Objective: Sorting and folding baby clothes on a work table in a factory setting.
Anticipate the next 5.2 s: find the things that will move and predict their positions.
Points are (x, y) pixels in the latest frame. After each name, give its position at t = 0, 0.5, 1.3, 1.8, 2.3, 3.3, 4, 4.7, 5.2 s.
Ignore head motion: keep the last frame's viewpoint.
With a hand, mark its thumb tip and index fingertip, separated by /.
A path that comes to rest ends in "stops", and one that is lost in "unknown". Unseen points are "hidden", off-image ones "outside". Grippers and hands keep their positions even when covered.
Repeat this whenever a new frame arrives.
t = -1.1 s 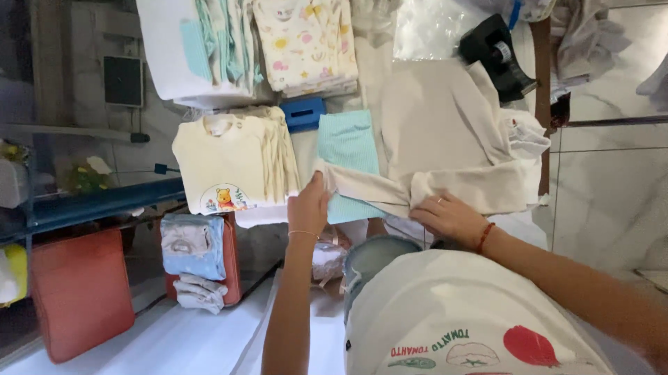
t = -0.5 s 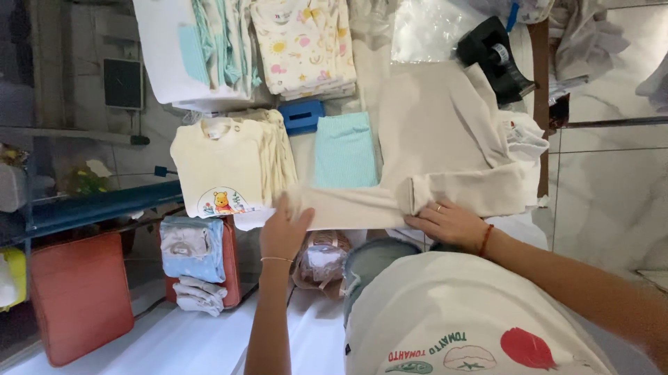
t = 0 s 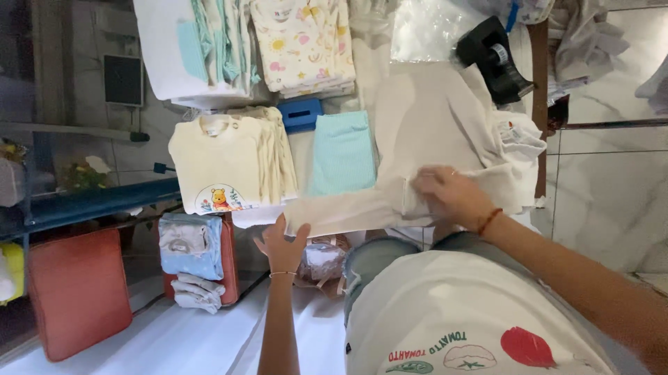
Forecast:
beige long-sleeved baby romper: (438, 151) (437, 149) (449, 148) (448, 152) (441, 149) (451, 128) (455, 183) (369, 174) (368, 177)
left hand: (307, 226)/(287, 214) (309, 217)/(289, 220) (406, 205)/(393, 185) (401, 199)/(391, 189) (395, 116)/(373, 114) (373, 105)/(356, 100) (401, 189)/(400, 156) (335, 224)/(338, 218) (335, 209)/(329, 212)
right hand: (415, 205)/(409, 188) (425, 207)/(412, 188) (501, 180)/(513, 163) (499, 192)/(512, 179) (473, 85)/(464, 74) (523, 57)/(527, 49) (482, 178)/(498, 143) (430, 178)/(413, 174) (410, 172)/(422, 163)

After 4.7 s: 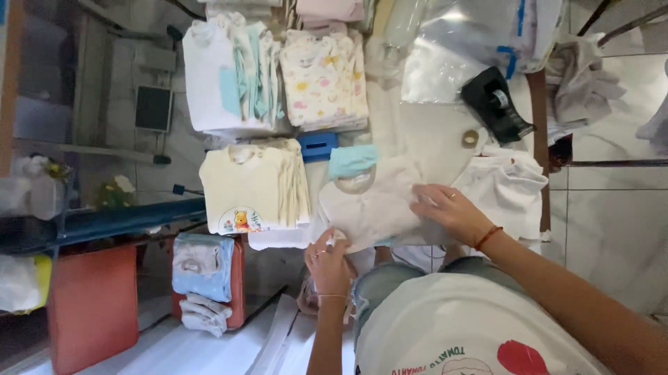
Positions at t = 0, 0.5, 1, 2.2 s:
beige long-sleeved baby romper: (374, 205) (373, 207) (373, 211) (360, 213)
left hand: (340, 251)/(343, 245) (341, 237)/(335, 239) (328, 242)/(323, 247) (343, 216)/(321, 193)
right hand: (429, 211)/(414, 207) (413, 205)/(424, 196) (419, 201)/(427, 199) (381, 198)/(385, 168)

